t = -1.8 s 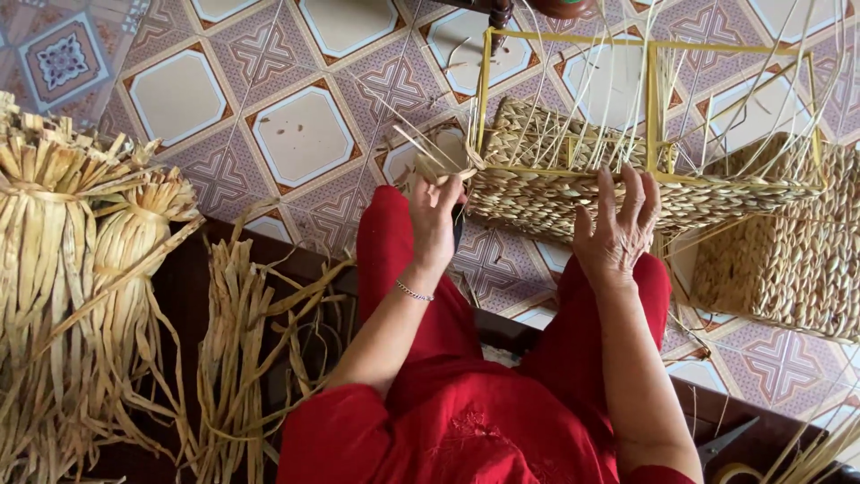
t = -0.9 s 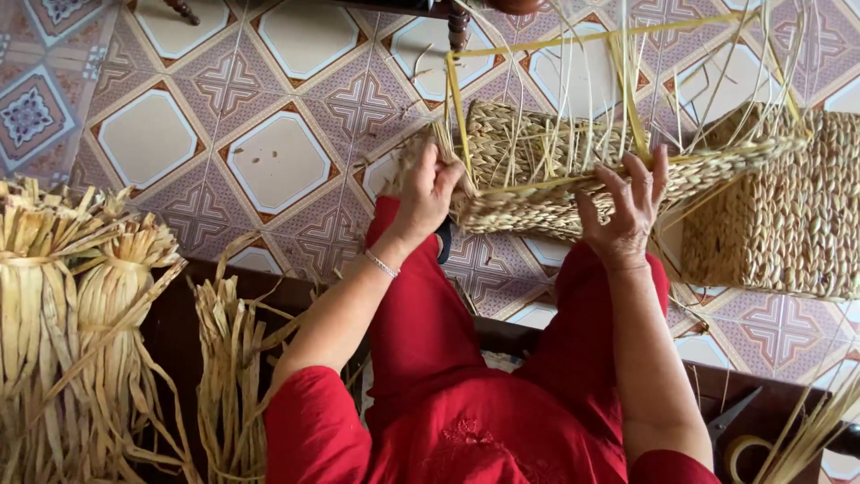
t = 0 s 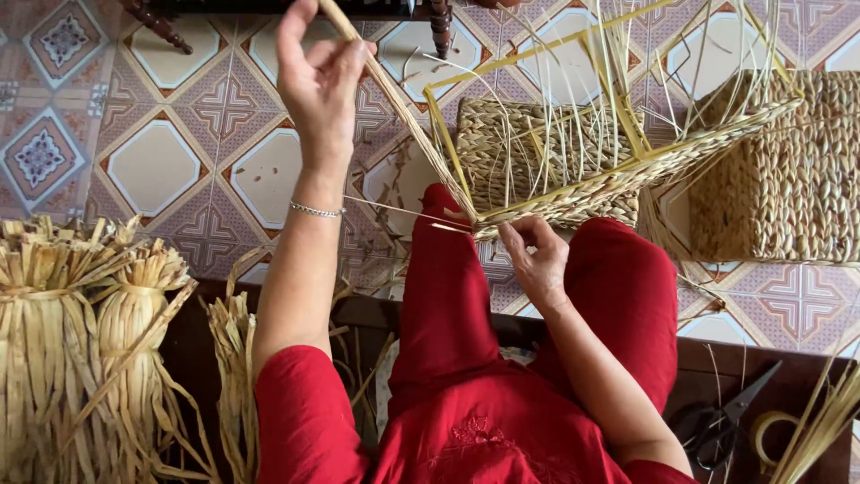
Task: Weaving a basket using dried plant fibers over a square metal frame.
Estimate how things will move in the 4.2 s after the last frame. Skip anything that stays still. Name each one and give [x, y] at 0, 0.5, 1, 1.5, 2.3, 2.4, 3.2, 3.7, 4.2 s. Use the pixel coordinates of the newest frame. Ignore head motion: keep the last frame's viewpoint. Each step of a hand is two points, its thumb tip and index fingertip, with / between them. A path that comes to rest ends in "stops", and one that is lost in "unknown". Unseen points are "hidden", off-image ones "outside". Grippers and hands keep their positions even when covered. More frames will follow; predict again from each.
partly woven basket on yellow metal frame: [598, 141] [565, 151] stops
long pale dried fiber strand: [396, 101] [438, 105] [457, 114] [476, 116] [492, 112] [481, 109] [430, 178] [362, 169] [338, 169]
long brownish dried fiber strand: [400, 108] [442, 112] [459, 121] [476, 123] [494, 118] [483, 116] [495, 158] [571, 143] [678, 166]
left hand: [361, 41]/[327, 6] [402, 56]/[407, 40] [455, 163]/[459, 158] [460, 155]/[458, 159] [470, 175]/[479, 168] [468, 175]/[474, 171] [420, 180]/[425, 175] [353, 143]/[366, 147] [283, 142]/[293, 143]
right hand: [504, 228]/[511, 229] [459, 174]/[458, 164] [470, 163]/[470, 153] [478, 162]/[481, 173] [482, 177]/[492, 134] [486, 174]/[490, 135] [492, 188]/[490, 194] [624, 143]/[609, 158] [709, 169]/[689, 182]

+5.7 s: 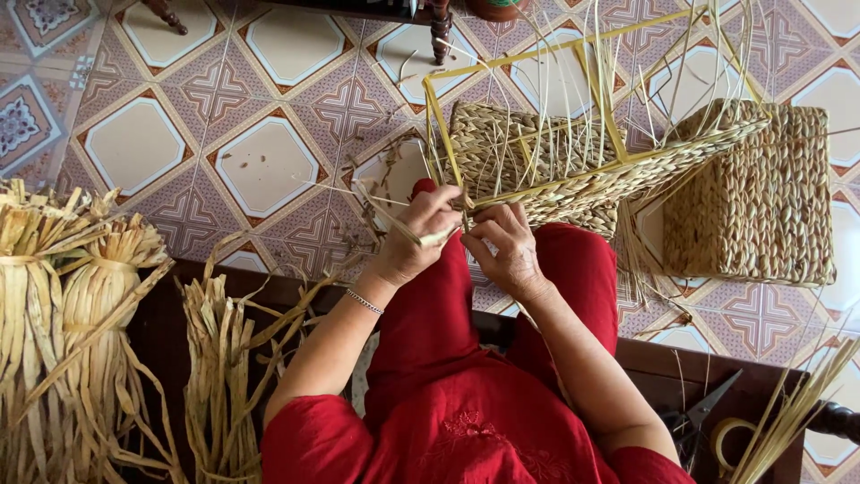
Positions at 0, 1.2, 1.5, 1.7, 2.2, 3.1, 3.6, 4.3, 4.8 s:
partly woven basket on yellow metal frame: [578, 141] [592, 149] [595, 149] [589, 149] [591, 145] [598, 147] stops
long pale dried fiber strand: [419, 238] [474, 176] [454, 152] [397, 100] [350, 101] [445, 243] [466, 223] [460, 224] [460, 234]
left hand: [455, 219]/[454, 215] [490, 199]/[489, 202] [467, 136]/[471, 148] [385, 66]/[393, 67] [297, 27]/outside [500, 202]/[501, 208] [498, 205]/[498, 196] [497, 219]/[501, 200] [476, 238]/[501, 184]
right hand: [466, 239]/[475, 235] [505, 232]/[517, 232] [503, 232]/[516, 239] [505, 233]/[515, 239] [507, 226]/[517, 235] [502, 222]/[512, 232] [499, 221]/[515, 230] [497, 230]/[513, 225] [505, 230]/[508, 228]

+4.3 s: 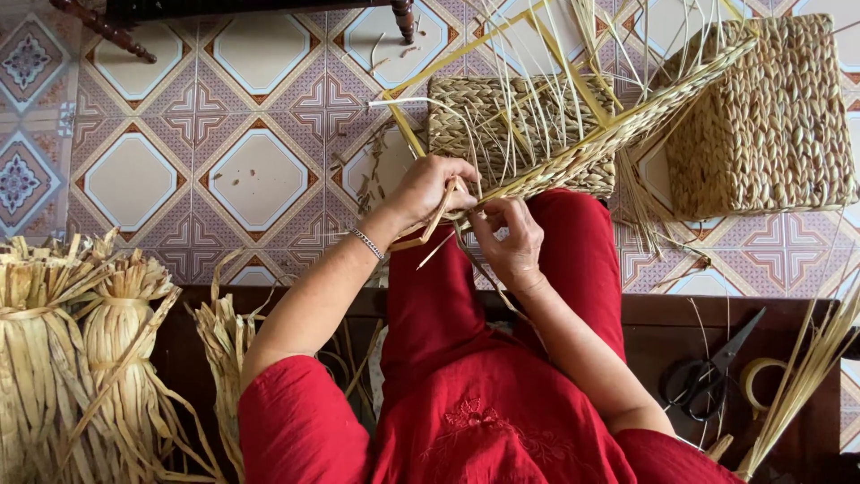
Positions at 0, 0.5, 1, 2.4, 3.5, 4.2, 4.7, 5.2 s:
long pale dried fiber strand: [438, 215] [438, 225] [480, 219] [550, 253] [348, 120] [345, 128] [372, 165] [449, 218]
left hand: [475, 204]/[476, 184] [456, 227]/[472, 168] [451, 210]/[452, 205] [456, 207]/[450, 202] [436, 165]/[444, 164] [282, 93]/[263, 56] [350, 111]/[374, 126] [466, 201]/[463, 194]
right hand: [474, 216]/[488, 208] [480, 214]/[483, 213] [525, 248]/[531, 243] [476, 236]/[482, 236] [506, 209]/[499, 209] [473, 211]/[482, 216] [476, 211]/[486, 217] [474, 211]/[489, 211]

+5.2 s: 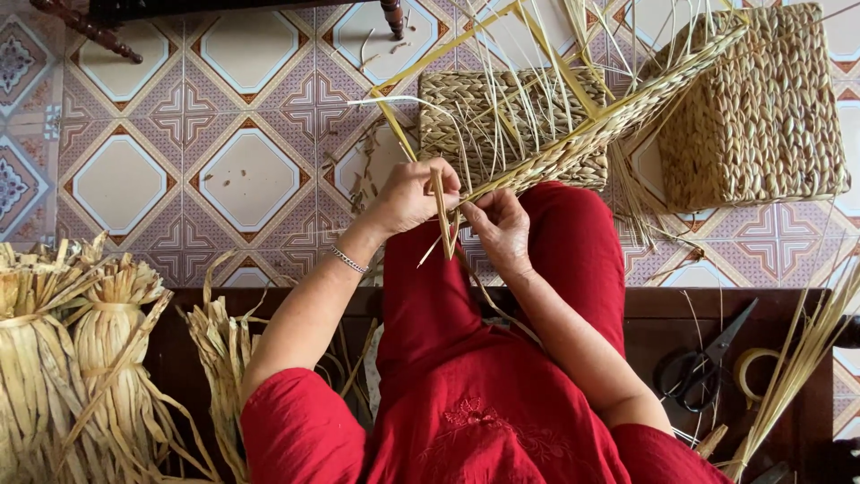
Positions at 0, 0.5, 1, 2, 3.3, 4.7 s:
long pale dried fiber strand: [442, 215] [468, 219] [443, 224] [486, 267] [524, 222] [401, 134]
left hand: [458, 197]/[455, 190] [465, 194]/[468, 186] [461, 199]/[462, 187] [443, 192]/[453, 171] [464, 211]/[457, 203] [360, 64]/[358, 76]
right hand: [467, 206]/[482, 206] [468, 209]/[483, 204] [463, 209]/[471, 202] [508, 316]/[515, 313] [520, 197]/[511, 208] [483, 199]/[491, 205]

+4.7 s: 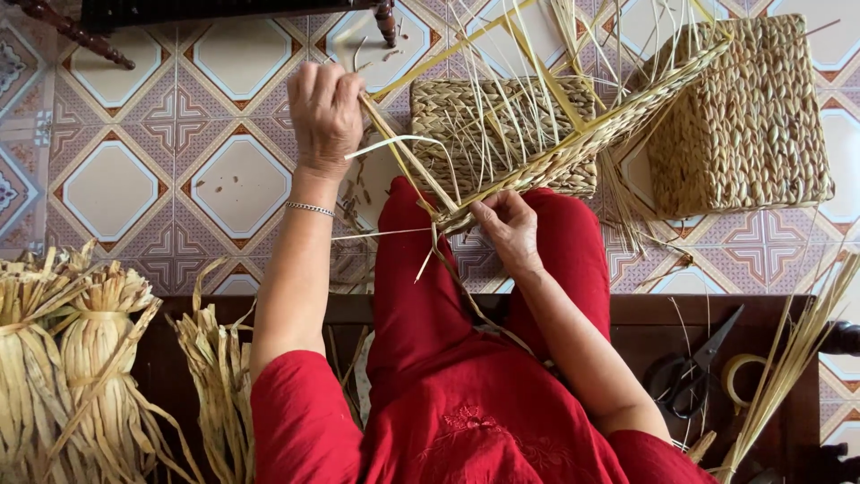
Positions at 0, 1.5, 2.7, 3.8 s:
partly woven basket on yellow metal frame: [535, 117] [537, 115] [527, 115] [517, 116]
long pale dried fiber strand: [396, 141] [465, 207] [477, 215] [571, 247]
left hand: [355, 72]/[353, 84] [462, 202]/[464, 192] [448, 194]/[458, 195] [457, 203]/[453, 200]
right hand: [477, 205]/[485, 211] [474, 206]/[482, 208] [517, 233]/[525, 234] [647, 273]/[657, 272]

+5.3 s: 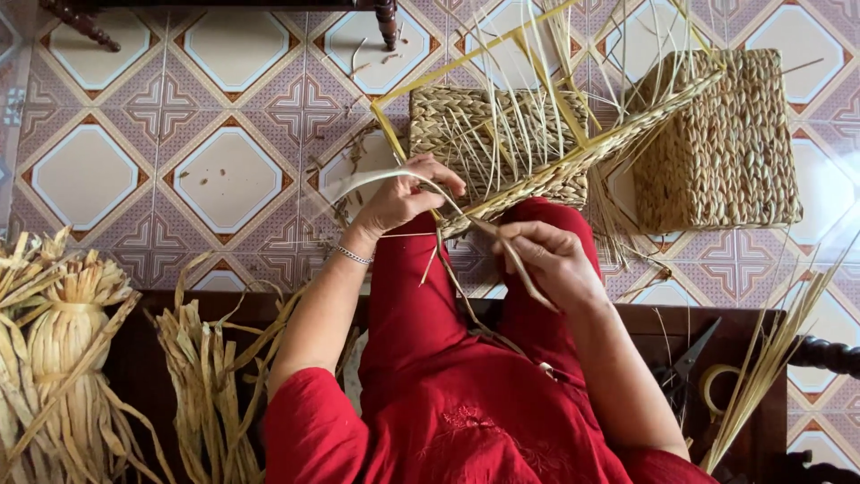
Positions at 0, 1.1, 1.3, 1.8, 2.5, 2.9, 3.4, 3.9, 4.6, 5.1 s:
long pale dried fiber strand: [513, 258] [509, 153] [466, 118] [482, 168] [476, 189] [491, 186] [463, 190] [462, 194] [543, 257] [527, 239]
left hand: [448, 200]/[460, 190] [473, 166]/[456, 119] [476, 169]/[450, 114] [465, 145]/[467, 140] [472, 200]/[470, 184] [471, 198]/[474, 178] [465, 195]/[475, 186] [471, 197]/[472, 190] [457, 203]/[479, 189] [467, 221]/[467, 189]
right hand: [515, 243]/[504, 225] [533, 185]/[527, 194] [522, 183]/[520, 197] [528, 177]/[513, 180] [479, 206]/[490, 205] [479, 204]/[491, 203] [478, 209]/[483, 208] [475, 214]/[480, 210] [599, 294]/[607, 295] [492, 225]/[501, 219]

